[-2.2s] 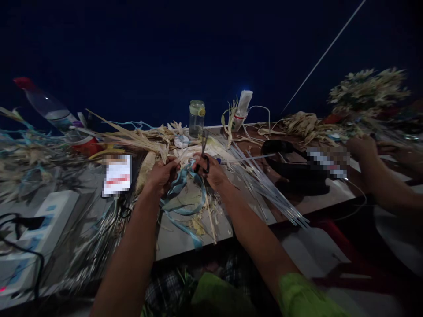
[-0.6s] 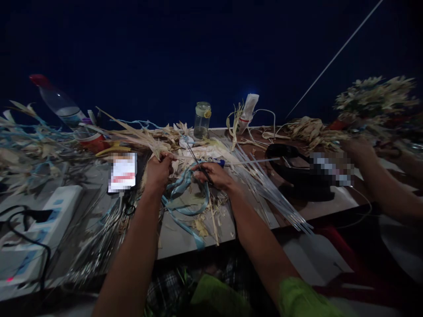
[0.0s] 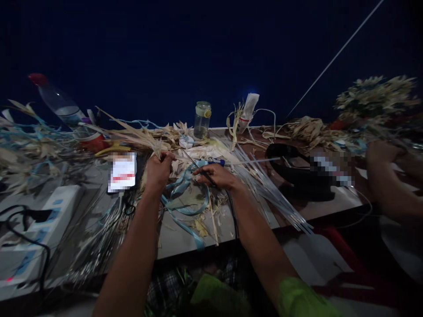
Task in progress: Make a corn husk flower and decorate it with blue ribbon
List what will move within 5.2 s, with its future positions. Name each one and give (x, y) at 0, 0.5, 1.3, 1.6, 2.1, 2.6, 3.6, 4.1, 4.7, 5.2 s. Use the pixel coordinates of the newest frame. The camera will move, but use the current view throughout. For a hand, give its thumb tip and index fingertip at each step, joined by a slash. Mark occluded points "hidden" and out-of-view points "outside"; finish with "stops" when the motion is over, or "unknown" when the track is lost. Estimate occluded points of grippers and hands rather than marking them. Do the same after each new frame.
black-handled scissors: (200, 170) (200, 170) (200, 170) (200, 170) (200, 167) (201, 163) (188, 173) (187, 178) (186, 187) (186, 187)
small corn husk flower: (168, 151) (169, 152) (168, 152) (168, 152) (162, 149) (162, 150) (164, 151) (164, 151) (167, 153) (179, 152)
left hand: (173, 155)/(172, 158) (176, 156)/(175, 159) (175, 155)/(174, 159) (175, 155)/(173, 159) (174, 153)/(168, 155) (172, 152)/(169, 153) (176, 157)/(170, 157) (177, 157)/(172, 158) (180, 158)/(178, 161) (188, 158)/(188, 157)
right hand: (196, 180)/(194, 177) (196, 180)/(194, 179) (196, 180)/(195, 181) (196, 181)/(195, 181) (193, 174)/(195, 177) (193, 168)/(192, 167) (185, 185)/(190, 176) (186, 187)/(192, 179) (189, 181)/(186, 180) (194, 154)/(198, 162)

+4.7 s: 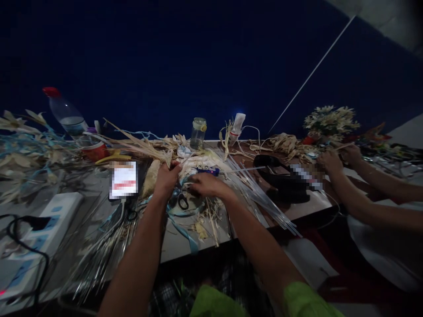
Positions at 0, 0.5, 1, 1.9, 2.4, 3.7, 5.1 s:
small corn husk flower: (171, 160) (182, 160) (190, 162) (193, 163) stops
left hand: (183, 165)/(181, 167) (190, 165)/(190, 164) (191, 167)/(193, 163) (196, 172)/(193, 169) (198, 175)/(194, 170) (199, 174)/(194, 173) (195, 169)/(191, 168)
right hand: (190, 186)/(187, 185) (195, 162)/(198, 169) (200, 160)/(203, 168) (200, 162)/(201, 169) (200, 164)/(202, 171) (197, 167)/(199, 172) (194, 166)/(195, 173)

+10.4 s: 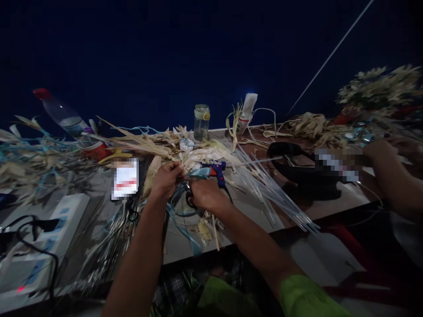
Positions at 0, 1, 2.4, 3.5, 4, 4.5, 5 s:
black-handled scissors: (188, 189) (191, 178) (227, 179) (224, 191) (223, 191) (220, 193) (218, 193)
small corn husk flower: (186, 164) (183, 164) (199, 173) (195, 186) (195, 186) (193, 187) (191, 188)
left hand: (186, 166)/(182, 167) (183, 165)/(180, 166) (192, 179)/(190, 178) (185, 190)/(185, 191) stops
right hand: (192, 197)/(193, 188) (198, 186)/(196, 180) (244, 183)/(228, 185) (241, 196)/(226, 197) (240, 196)/(224, 197) (237, 198)/(224, 198) (235, 199)/(222, 198)

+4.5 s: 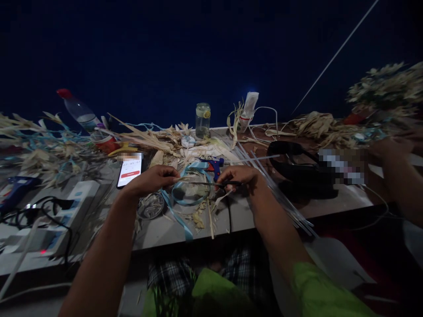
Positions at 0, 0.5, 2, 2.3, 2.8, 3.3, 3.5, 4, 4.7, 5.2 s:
black-handled scissors: (211, 184) (210, 184) (186, 178) (187, 185) stops
blue hot glue gun: (215, 165) (215, 165) (215, 165) (211, 162) (215, 163) (214, 153) (212, 152) (204, 160) stops
small corn husk flower: (187, 178) (185, 179) (174, 159) (173, 159) (174, 159) (174, 158) (175, 158) (178, 158) stops
left hand: (179, 182)/(179, 183) (179, 181)/(178, 183) (174, 162)/(171, 162) (173, 161)/(170, 162) (175, 162)/(172, 163) stops
right hand: (227, 190)/(217, 190) (226, 191)/(215, 190) (187, 187)/(194, 185) (209, 165)/(209, 169) (209, 168)/(218, 168) (213, 155)/(208, 156) (205, 159)/(203, 156) (197, 170)/(196, 171) stops

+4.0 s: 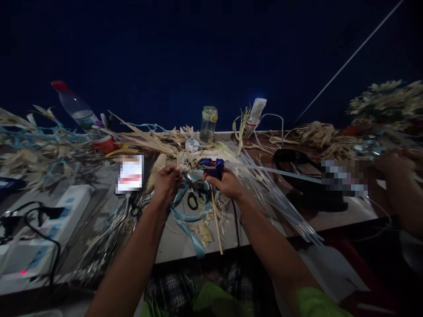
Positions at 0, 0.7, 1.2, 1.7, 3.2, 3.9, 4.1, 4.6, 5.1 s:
blue hot glue gun: (213, 166) (211, 168) (211, 168) (211, 169) (212, 168) (224, 169) (227, 169) (224, 176) (227, 173)

